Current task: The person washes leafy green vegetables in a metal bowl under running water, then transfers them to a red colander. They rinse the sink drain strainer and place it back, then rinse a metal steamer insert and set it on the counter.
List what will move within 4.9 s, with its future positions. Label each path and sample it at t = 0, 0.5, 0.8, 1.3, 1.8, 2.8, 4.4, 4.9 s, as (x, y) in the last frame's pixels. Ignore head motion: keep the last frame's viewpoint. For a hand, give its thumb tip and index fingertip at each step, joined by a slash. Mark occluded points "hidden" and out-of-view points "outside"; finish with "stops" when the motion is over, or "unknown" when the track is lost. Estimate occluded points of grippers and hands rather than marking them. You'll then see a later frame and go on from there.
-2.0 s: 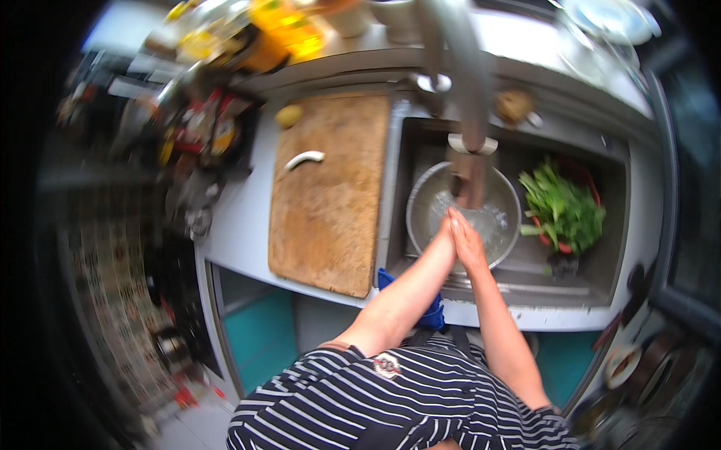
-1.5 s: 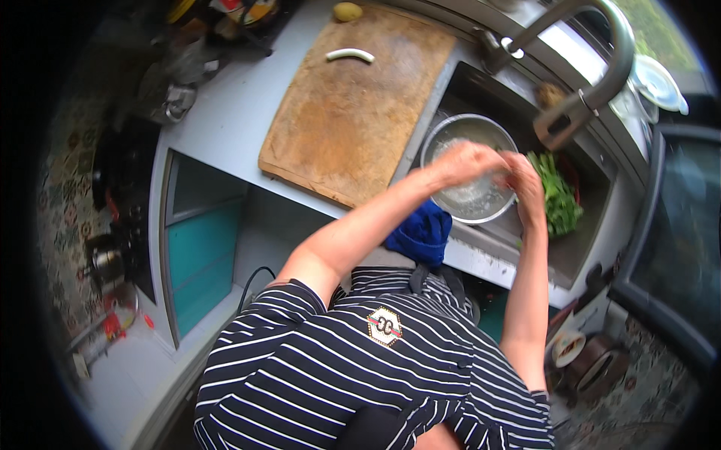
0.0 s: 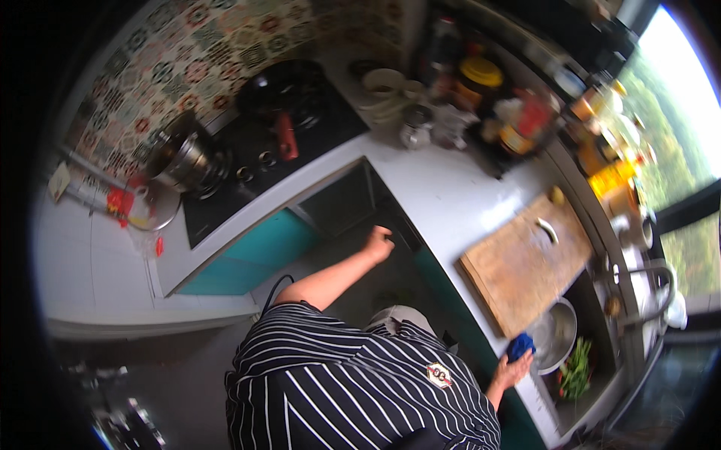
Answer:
teal cabinet door: (338, 202) (332, 207) (360, 216) hidden hidden hidden hidden hidden
clear plastic bag: (451, 126) (451, 126) (451, 126) (446, 112) (531, 395) outside (164, 431) (156, 443)
left hand: (389, 242)/(388, 232) (300, 227)/(288, 220) (350, 271)/(353, 261) (462, 90)/(465, 85) (459, 408)/(486, 392) outside (165, 432)/(167, 432) (155, 442)/(155, 441)
right hand: (513, 355)/(531, 351) (540, 346)/(543, 342) (508, 319)/(507, 320) (482, 375)/(487, 373) (493, 401)/(513, 396) outside (150, 424)/(158, 431) (154, 441)/(152, 442)

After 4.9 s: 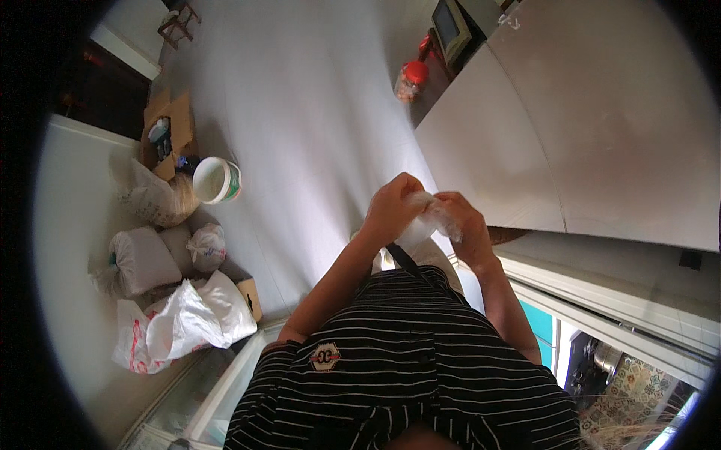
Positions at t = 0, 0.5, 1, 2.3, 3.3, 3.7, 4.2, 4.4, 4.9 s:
clear plastic bag: (427, 219) (372, 102) (405, 21) (478, 26) (612, 73) hidden hidden hidden hidden
refrigerator door: (614, 129) (614, 129) (614, 129) (619, 232) hidden (618, 7) (634, 184) (634, 184) hidden
left hand: (423, 202)/(416, 190) (364, 82)/(371, 79) (400, 16)/(404, 17) (503, 18)/(508, 28) (576, 65)/(599, 68) (464, 9)/(524, 1) (531, 226)/(536, 235) (477, 262)/(480, 272) (473, 402)/(473, 408)
right hand: (438, 221)/(431, 205) (384, 100)/(379, 85) (419, 36)/(416, 21) (410, 168)/(415, 167) (455, 202)/(449, 207) (393, 209)/(390, 212) (351, 296)/(355, 294) (350, 353)/(353, 347) (352, 383)/(352, 381)

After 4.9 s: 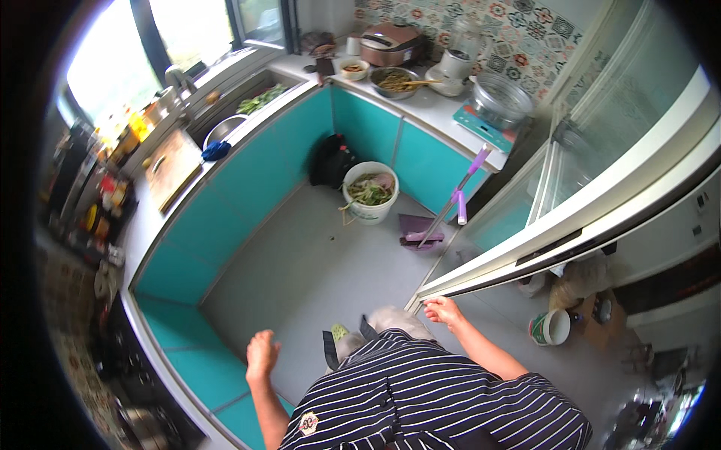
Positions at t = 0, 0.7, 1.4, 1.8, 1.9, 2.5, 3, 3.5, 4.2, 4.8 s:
perforated metal steamer insert: (500, 100) (508, 100) (540, 95) (340, 63) (296, 56) (221, 96) (224, 92) (227, 91) (216, 98) (218, 99)
pale food scraps: hidden hidden hidden (316, 64) (300, 73) (226, 126) (243, 120) hidden hidden (242, 110)
left hand: (279, 346)/(271, 337) (274, 263)/(270, 262) (292, 164)/(291, 159) (288, 87)/(279, 84) (264, 97)/(259, 94) (222, 128)/(219, 121) (237, 121)/(237, 118) (240, 130)/(240, 127) (238, 102)/(235, 101) (232, 108)/(233, 108)
right hand: (428, 304)/(424, 302) (515, 119)/(515, 124) (537, 121)/(542, 124) (369, 84)/(379, 78) (324, 83)/(332, 75) (248, 94)/(255, 82) (250, 89)/(255, 78) (252, 88)/(256, 79) (240, 95)/(243, 82) (242, 94)/(248, 84)

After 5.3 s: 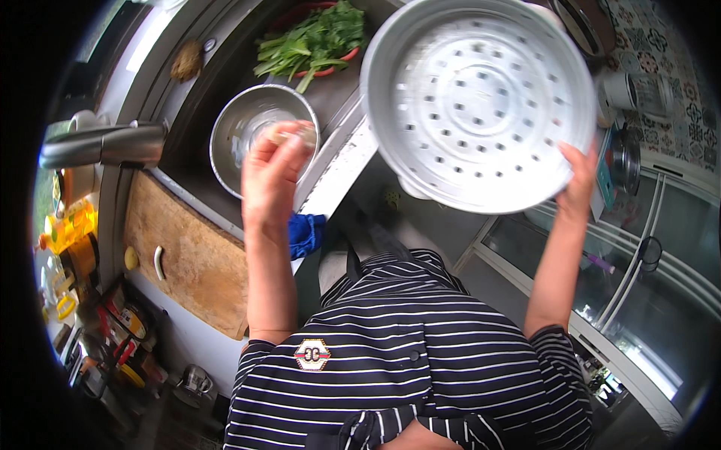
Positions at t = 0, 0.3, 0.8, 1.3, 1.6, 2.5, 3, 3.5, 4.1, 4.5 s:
perforated metal steamer insert: (479, 103) (598, 177) (499, 119) (274, 129) (252, 135) (256, 146) (255, 145) (255, 144) (237, 129) (249, 132)
brown loofah scrubber: (187, 61) (187, 61) (187, 61) (193, 56) hidden hidden (268, 149) (303, 173) (285, 146) (274, 131)
pale food scraps: (295, 135) (479, 149) hidden hidden hidden hidden hidden hidden hidden hidden
left hand: (296, 140)/(297, 128) (485, 161)/(471, 146) (287, 76)/(285, 84) (195, 68)/(186, 59) (250, 156)/(240, 154) (267, 125)/(262, 113) (269, 149)/(270, 144) (296, 178)/(297, 176) (253, 152)/(249, 148) (276, 133)/(273, 130)
right hand: (561, 147)/(571, 115) (630, 254)/(639, 240) (577, 176)/(575, 151) (308, 95)/(323, 72) (261, 114)/(282, 74) (274, 106)/(258, 78) (274, 105)/(259, 79) (272, 104)/(256, 79) (271, 108)/(234, 85) (292, 110)/(259, 84)

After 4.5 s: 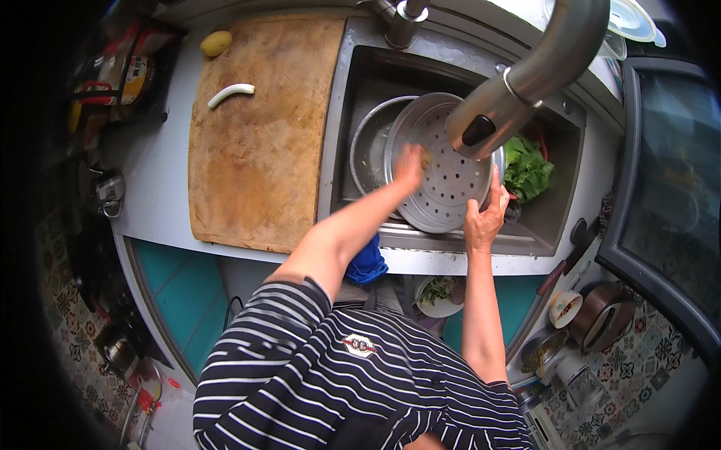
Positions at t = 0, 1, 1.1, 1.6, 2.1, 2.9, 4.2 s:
perforated metal steamer insert: (442, 164) (438, 162) (434, 162) (444, 172) (442, 167) (467, 158) (460, 189)
brown loofah scrubber: (424, 159) (430, 128) hidden hidden hidden (421, 161) hidden
left hand: (423, 162)/(424, 156) (429, 129)/(427, 121) (456, 127)/(455, 119) (475, 146)/(481, 144) (409, 200)/(411, 192) (410, 163)/(417, 159) (395, 148)/(388, 139)
right hand: (476, 204)/(496, 169) (469, 190)/(490, 165) (471, 190)/(492, 166) (484, 191)/(504, 176) (482, 179)/(500, 157) (507, 193)/(525, 169) (522, 231)/(513, 219)

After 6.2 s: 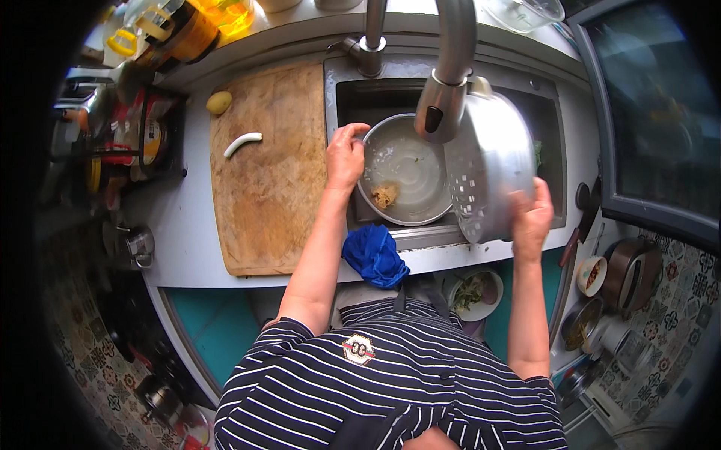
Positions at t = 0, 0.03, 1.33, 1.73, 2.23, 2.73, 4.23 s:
perforated metal steamer insert: (488, 165) (484, 164) (440, 180) (416, 184) (420, 164) (472, 169) (495, 180)
left hand: (357, 137)/(364, 127) (354, 138)/(361, 129) (390, 129)/(401, 124) (390, 157)/(393, 156) (319, 40)/(319, 43) (351, 142)/(354, 144) (345, 171)/(329, 179)
right hand: (511, 189)/(518, 179) (491, 201)/(503, 186) (437, 252)/(433, 251) (433, 249)/(426, 246) (438, 207)/(444, 191) (536, 195)/(518, 181) (528, 215)/(500, 189)

